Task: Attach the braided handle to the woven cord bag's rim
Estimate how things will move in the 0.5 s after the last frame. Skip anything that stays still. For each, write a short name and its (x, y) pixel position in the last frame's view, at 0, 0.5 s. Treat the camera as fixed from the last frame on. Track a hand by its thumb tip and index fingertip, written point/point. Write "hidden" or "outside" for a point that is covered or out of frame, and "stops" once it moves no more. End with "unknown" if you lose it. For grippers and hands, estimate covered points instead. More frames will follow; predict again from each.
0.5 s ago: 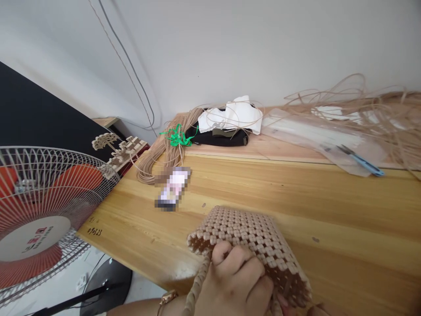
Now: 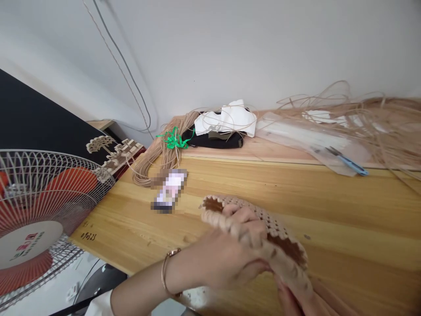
woven cord bag with braided handle: (266, 233) (273, 216)

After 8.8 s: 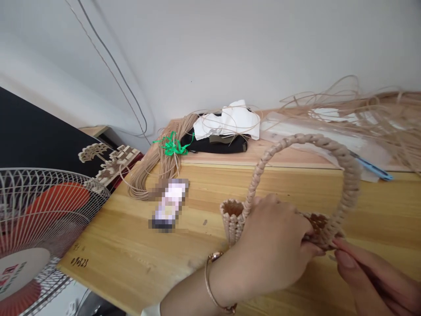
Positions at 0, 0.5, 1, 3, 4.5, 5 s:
woven cord bag with braided handle: (283, 224) (284, 225) (291, 225) hidden outside outside
left hand: (326, 248)/(305, 247) (324, 247)/(309, 247) (316, 259)/(308, 256) unknown

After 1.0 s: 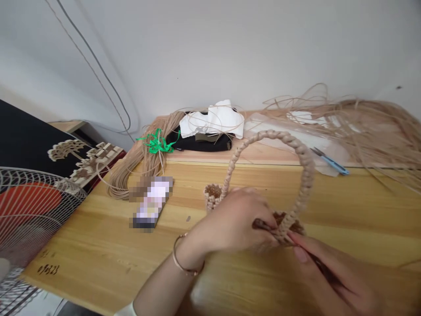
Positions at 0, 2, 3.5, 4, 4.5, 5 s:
woven cord bag with braided handle: (263, 215) hidden outside outside outside outside

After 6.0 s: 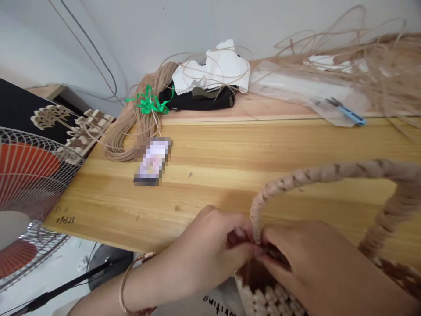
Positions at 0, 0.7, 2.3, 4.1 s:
woven cord bag with braided handle: (283, 300) (291, 309) outside (299, 266)
left hand: (253, 250)/(259, 257) (259, 255)/(269, 268) (276, 266)/(272, 270) (258, 215)/(254, 220)

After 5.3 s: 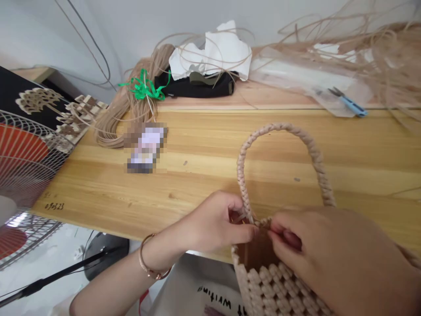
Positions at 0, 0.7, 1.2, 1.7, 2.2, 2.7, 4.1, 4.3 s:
woven cord bag with braided handle: (286, 285) (282, 289) (291, 292) (292, 291) (294, 284) (296, 286) (297, 288) (300, 282)
left hand: (259, 235)/(257, 235) (259, 238)/(258, 239) (270, 241)/(257, 242) (275, 248)/(261, 244) (268, 246)/(264, 243) (263, 248)/(269, 243) (284, 258)/(281, 251) (285, 241)/(287, 242)
right hand: (281, 227)/(285, 252) (269, 244)/(283, 268) (309, 250)/(302, 268) (281, 235)/(287, 250) (303, 237)/(315, 261) (314, 235)/(294, 246) (311, 251)/(284, 245) unknown

